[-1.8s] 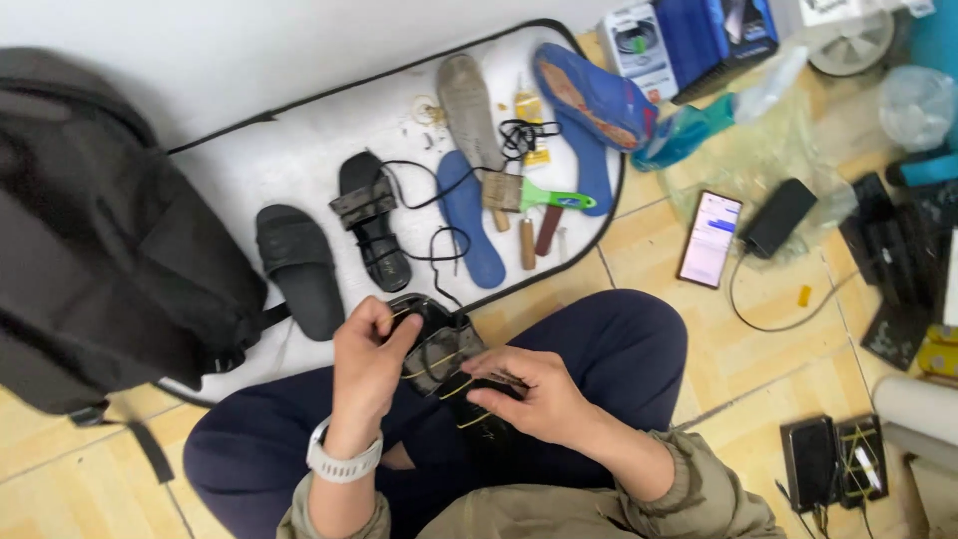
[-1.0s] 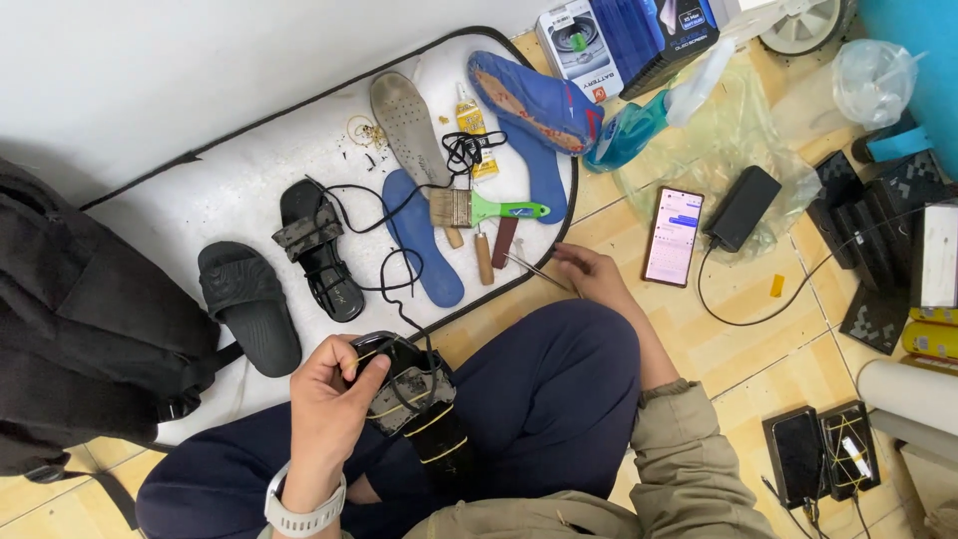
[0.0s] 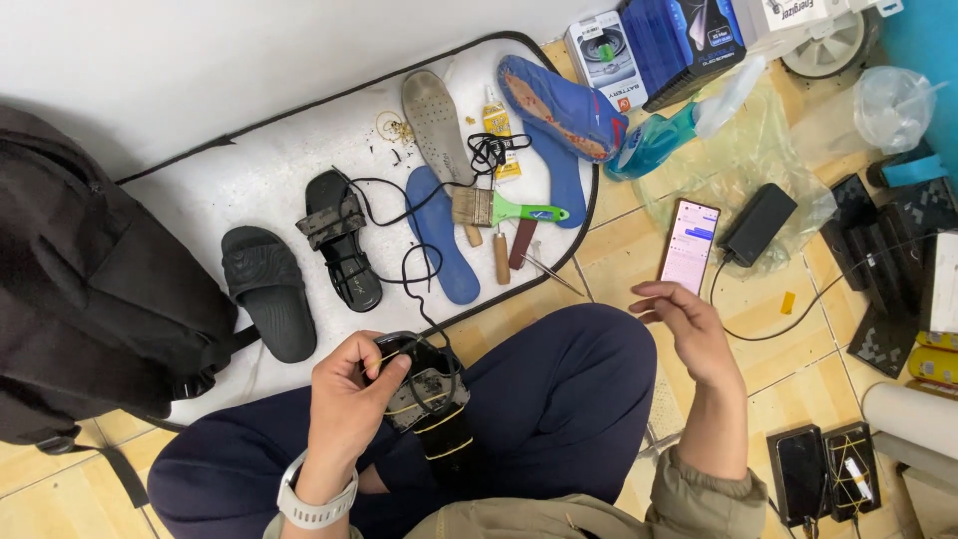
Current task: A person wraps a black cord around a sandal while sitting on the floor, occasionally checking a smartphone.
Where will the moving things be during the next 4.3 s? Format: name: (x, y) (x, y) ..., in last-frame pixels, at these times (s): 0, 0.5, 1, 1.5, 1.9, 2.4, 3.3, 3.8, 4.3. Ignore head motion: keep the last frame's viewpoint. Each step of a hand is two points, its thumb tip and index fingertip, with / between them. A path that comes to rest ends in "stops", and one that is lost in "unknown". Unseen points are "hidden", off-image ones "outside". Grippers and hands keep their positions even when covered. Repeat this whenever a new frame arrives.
right hand: (654, 308)/(631, 294) (562, 404)/(551, 396) (697, 304)/(703, 278) (654, 272)/(720, 263) (641, 262)/(699, 254) (682, 282)/(679, 259) (686, 284)/(675, 260) (690, 286)/(681, 265) (684, 284)/(674, 254)

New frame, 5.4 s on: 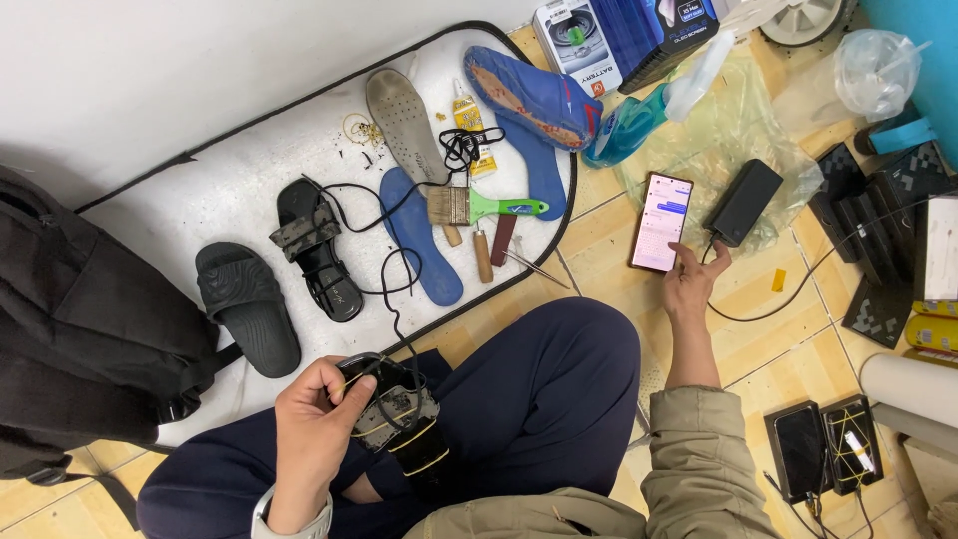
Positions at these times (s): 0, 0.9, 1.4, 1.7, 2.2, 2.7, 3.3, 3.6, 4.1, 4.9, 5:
right hand: (685, 273)/(670, 247) (674, 283)/(654, 257) (682, 277)/(669, 252) (678, 278)/(662, 263) (669, 283)/(654, 249) (682, 280)/(671, 248) (659, 281)/(641, 249) (674, 282)/(659, 253) (678, 286)/(658, 261) (670, 278)/(653, 244) (673, 280)/(656, 251)

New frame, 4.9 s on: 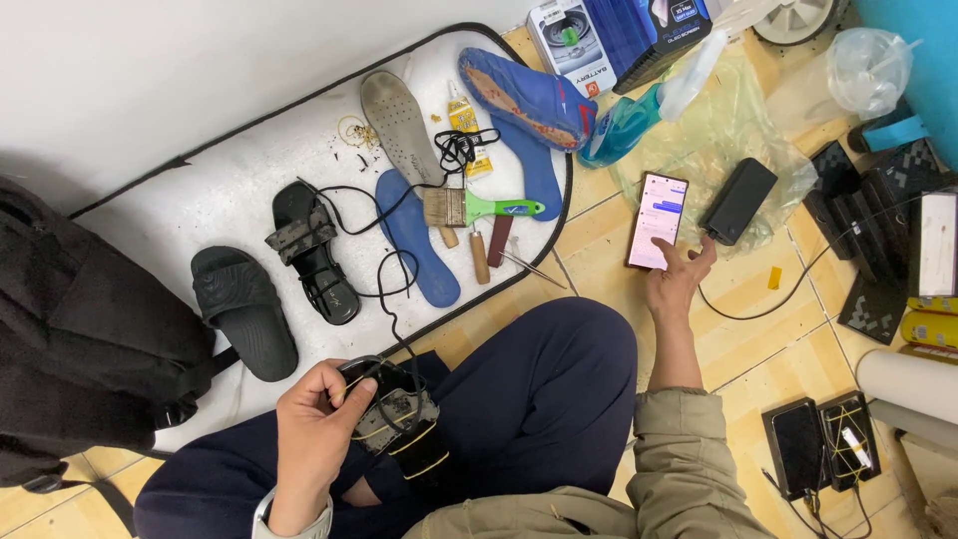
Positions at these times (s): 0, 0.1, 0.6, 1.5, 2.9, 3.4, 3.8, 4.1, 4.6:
right hand: (667, 277)/(650, 243) (670, 279)/(653, 250) (673, 283)/(650, 261) (679, 271)/(670, 241) (672, 281)/(651, 254) (678, 280)/(657, 258) (682, 278)/(664, 254) (682, 274)/(673, 244) (684, 265)/(680, 232)

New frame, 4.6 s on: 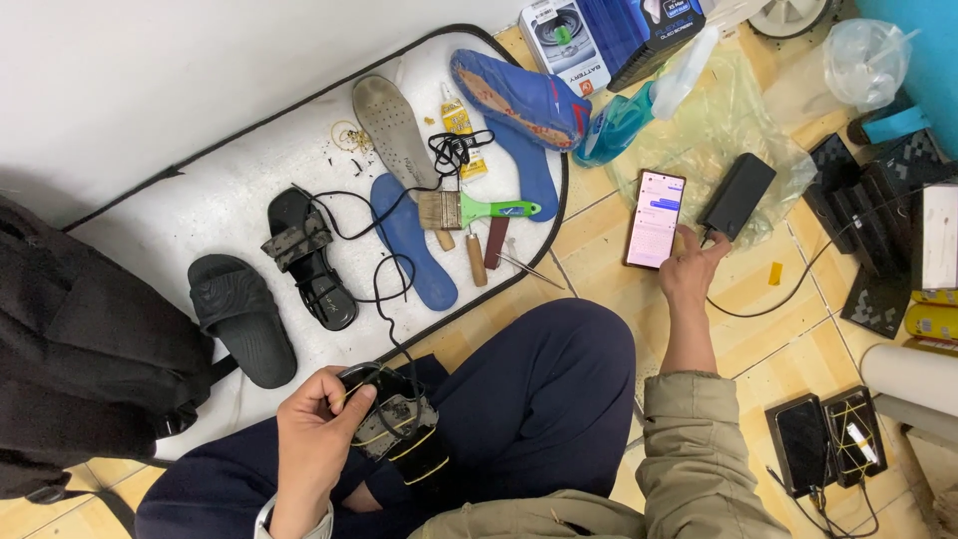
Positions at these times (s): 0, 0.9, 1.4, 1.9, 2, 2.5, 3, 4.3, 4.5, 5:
left hand: (370, 389)/(331, 418) (373, 388)/(335, 416) (374, 390)/(334, 417) (375, 389)/(335, 417) (375, 390)/(335, 417) (375, 389)/(335, 416) (375, 388)/(335, 415) (385, 381)/(346, 402) stops
right hand: (682, 263)/(677, 229) (681, 274)/(662, 255) (660, 277)/(639, 239) (670, 277)/(656, 244) (666, 279)/(648, 245) (662, 278)/(639, 248) (671, 238)/(660, 203) (688, 217)/(670, 186) (696, 216)/(682, 187) (687, 221)/(670, 190)

